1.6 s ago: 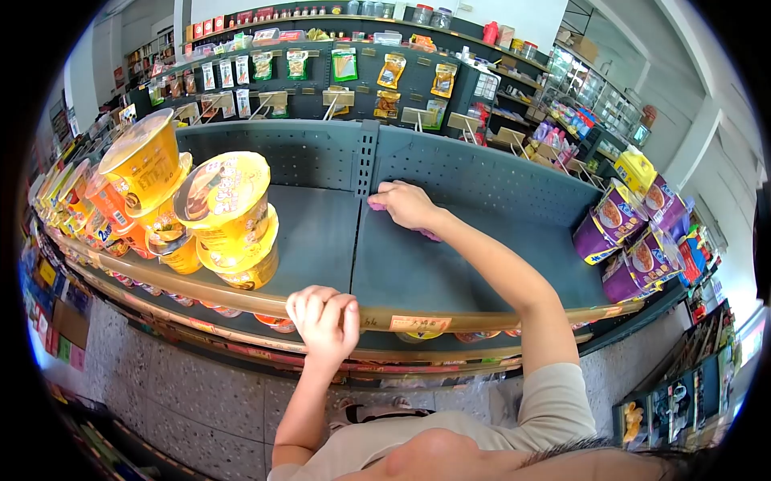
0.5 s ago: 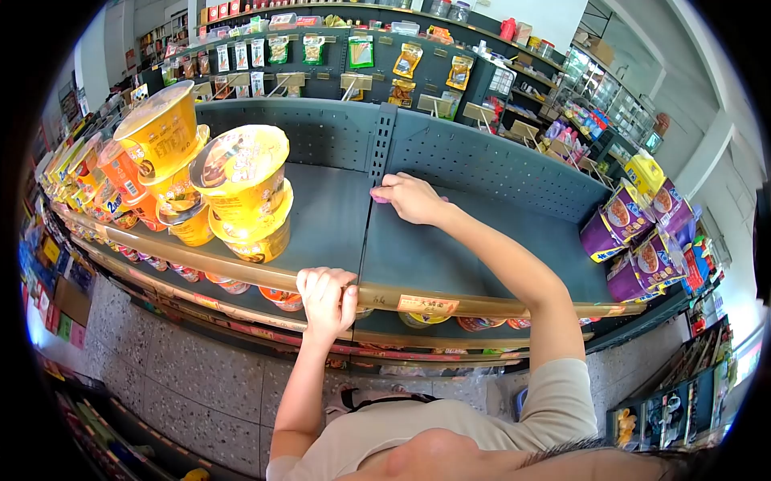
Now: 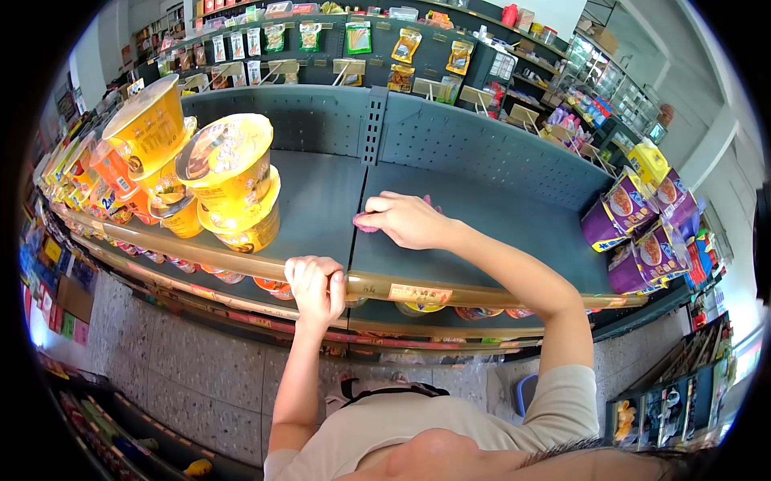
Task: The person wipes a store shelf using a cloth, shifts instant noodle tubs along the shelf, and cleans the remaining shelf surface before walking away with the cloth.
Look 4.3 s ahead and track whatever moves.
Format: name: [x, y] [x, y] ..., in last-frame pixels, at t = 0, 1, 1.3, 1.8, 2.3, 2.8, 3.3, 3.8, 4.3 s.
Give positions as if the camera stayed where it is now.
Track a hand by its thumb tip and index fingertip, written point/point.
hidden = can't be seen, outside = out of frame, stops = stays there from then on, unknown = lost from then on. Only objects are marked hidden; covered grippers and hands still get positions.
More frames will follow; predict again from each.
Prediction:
purple cloth: [366, 222] [386, 261] [414, 263] [493, 229] [504, 228] [495, 222] [475, 229] [436, 191] [455, 213]
right hand: [380, 225]/[363, 225] [398, 270]/[384, 277] [424, 270]/[414, 279] [490, 207]/[480, 199] [500, 226]/[499, 206] [495, 238]/[488, 203] [481, 244]/[471, 234] [442, 199]/[435, 193] [464, 223]/[456, 219]

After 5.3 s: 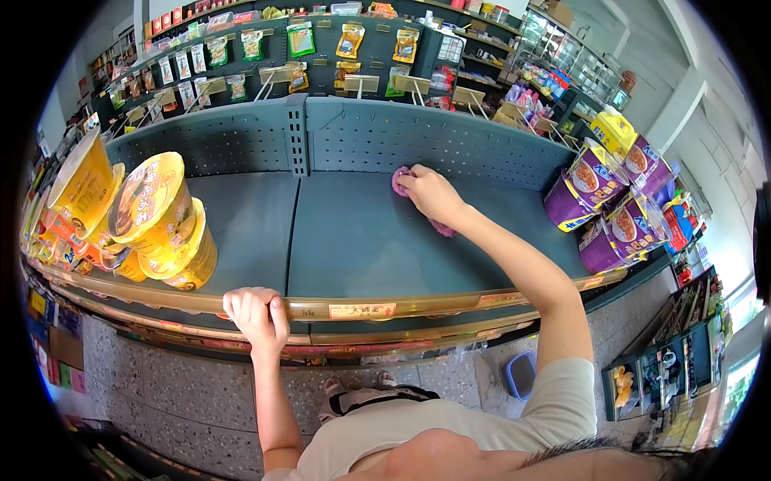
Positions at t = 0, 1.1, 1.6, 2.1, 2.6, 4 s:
purple cloth: [404, 183] [461, 198] [418, 225] [363, 203] [336, 197] [353, 218]
right hand: [410, 190]/[400, 181] [461, 193]/[450, 184] [433, 231]/[415, 228] [373, 209]/[359, 207] [350, 199]/[332, 204] [365, 221]/[349, 226]

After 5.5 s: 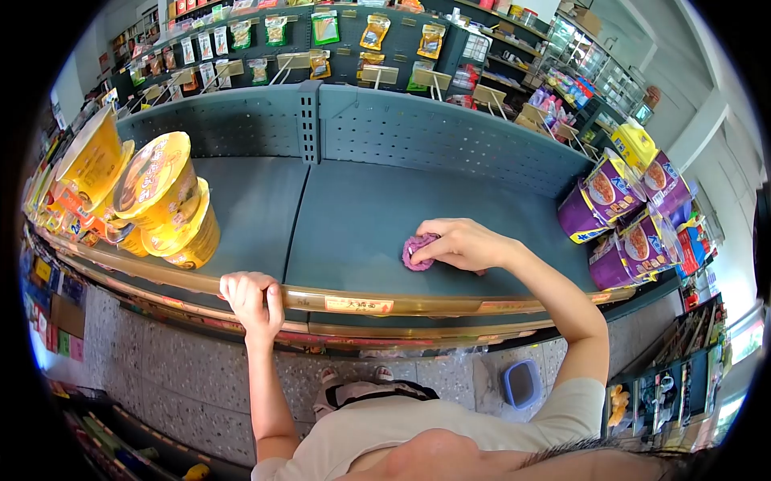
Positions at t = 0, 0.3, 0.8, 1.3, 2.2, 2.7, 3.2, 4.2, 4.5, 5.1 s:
purple cloth: [419, 251] [375, 233] [320, 206] [378, 245] [391, 257] [340, 245] [419, 273] [367, 269] [321, 260] [364, 279]
right hand: [431, 258]/[415, 262] [389, 237]/[371, 242] [337, 210]/[317, 213] [391, 250]/[377, 256] [404, 265]/[390, 268] [356, 251]/[342, 256] [432, 277]/[425, 282] [384, 274]/[368, 280] [337, 263]/[327, 269] [389, 280]/[372, 289]

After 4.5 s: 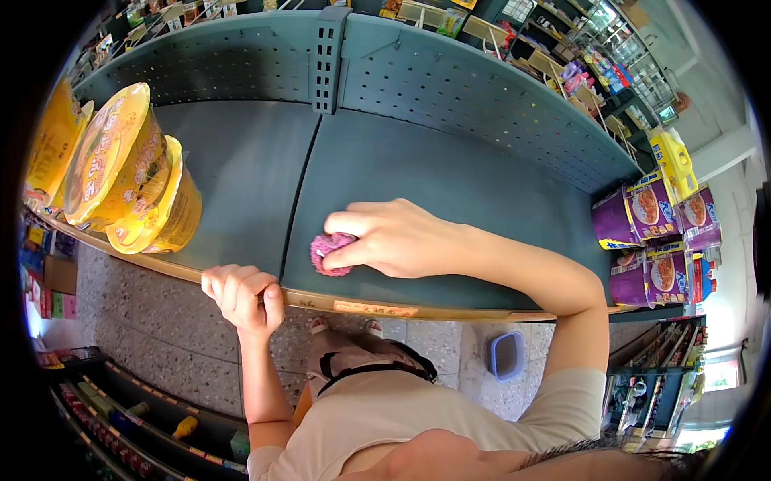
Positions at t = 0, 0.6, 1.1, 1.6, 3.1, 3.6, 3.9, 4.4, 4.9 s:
purple cloth: [331, 254] [385, 282] [483, 290] [546, 293] [441, 234] [452, 240] [466, 241] [383, 141] [317, 160]
left hand: [274, 276]/[270, 280] [275, 276]/[268, 279] [274, 278]/[268, 278] [268, 278]/[266, 281] [405, 190]/[411, 186] [453, 181]/[435, 141] [419, 202]/[416, 181] [244, 274]/[236, 271] [220, 283]/[211, 276]
right hand: [353, 259]/[339, 266] [416, 284]/[395, 296] [502, 299]/[488, 302] [554, 305]/[545, 309] [500, 221]/[490, 183] [446, 261]/[451, 195] [484, 215]/[448, 195] [371, 129]/[373, 100] [310, 169]/[297, 161]

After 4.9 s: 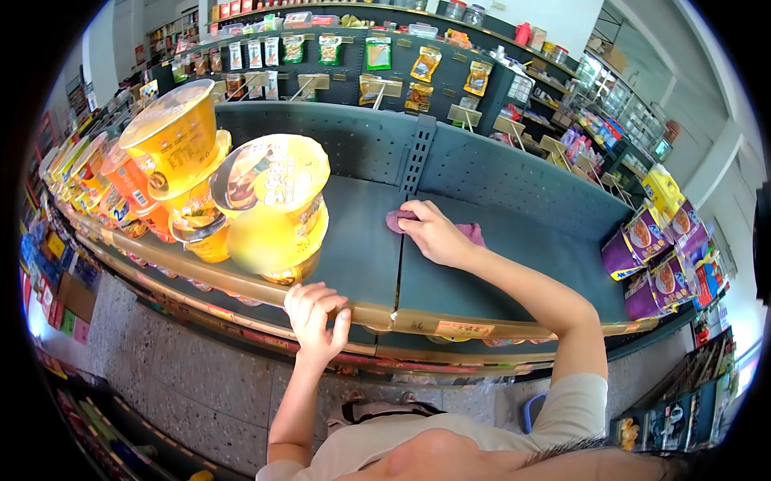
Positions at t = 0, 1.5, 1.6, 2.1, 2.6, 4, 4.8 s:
purple cloth: [416, 225] [427, 272] [424, 266] [389, 208] [409, 201] [400, 251] [396, 262]
right hand: [410, 231]/[401, 225] [415, 302]/[407, 303] [411, 291]/[401, 290] [396, 217]/[387, 214] [380, 196]/[384, 190] [386, 278]/[379, 277] [382, 292]/[367, 291]

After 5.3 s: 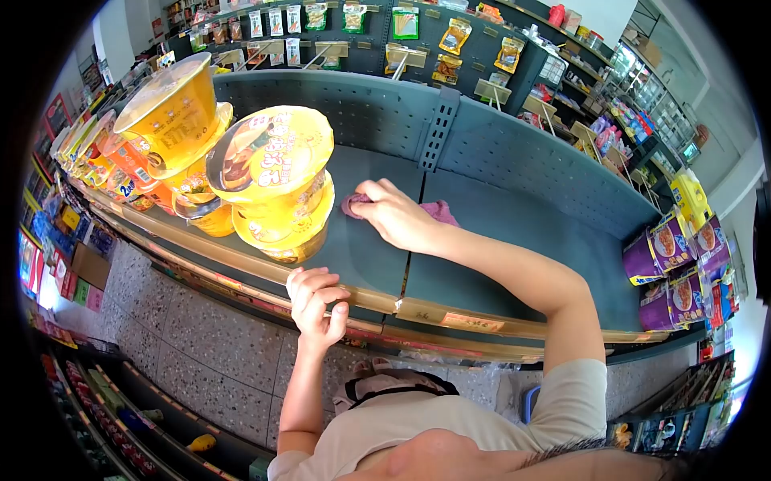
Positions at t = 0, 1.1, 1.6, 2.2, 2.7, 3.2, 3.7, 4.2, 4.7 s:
purple cloth: [392, 209] [406, 171] [391, 197] [378, 242] [381, 239] [373, 231] [359, 197] [357, 220] [365, 236]
short stack of yellow noodle tubs: [276, 183] [276, 183] [276, 183] [287, 173] [291, 139] [289, 131] stops
right hand: [365, 215]/[353, 211] [345, 173]/[333, 169] [355, 227]/[341, 223] [369, 281]/[362, 281] [369, 281]/[360, 279] [354, 261]/[339, 258] [336, 203]/[324, 200] [325, 246]/[314, 245] [356, 279]/[347, 280]

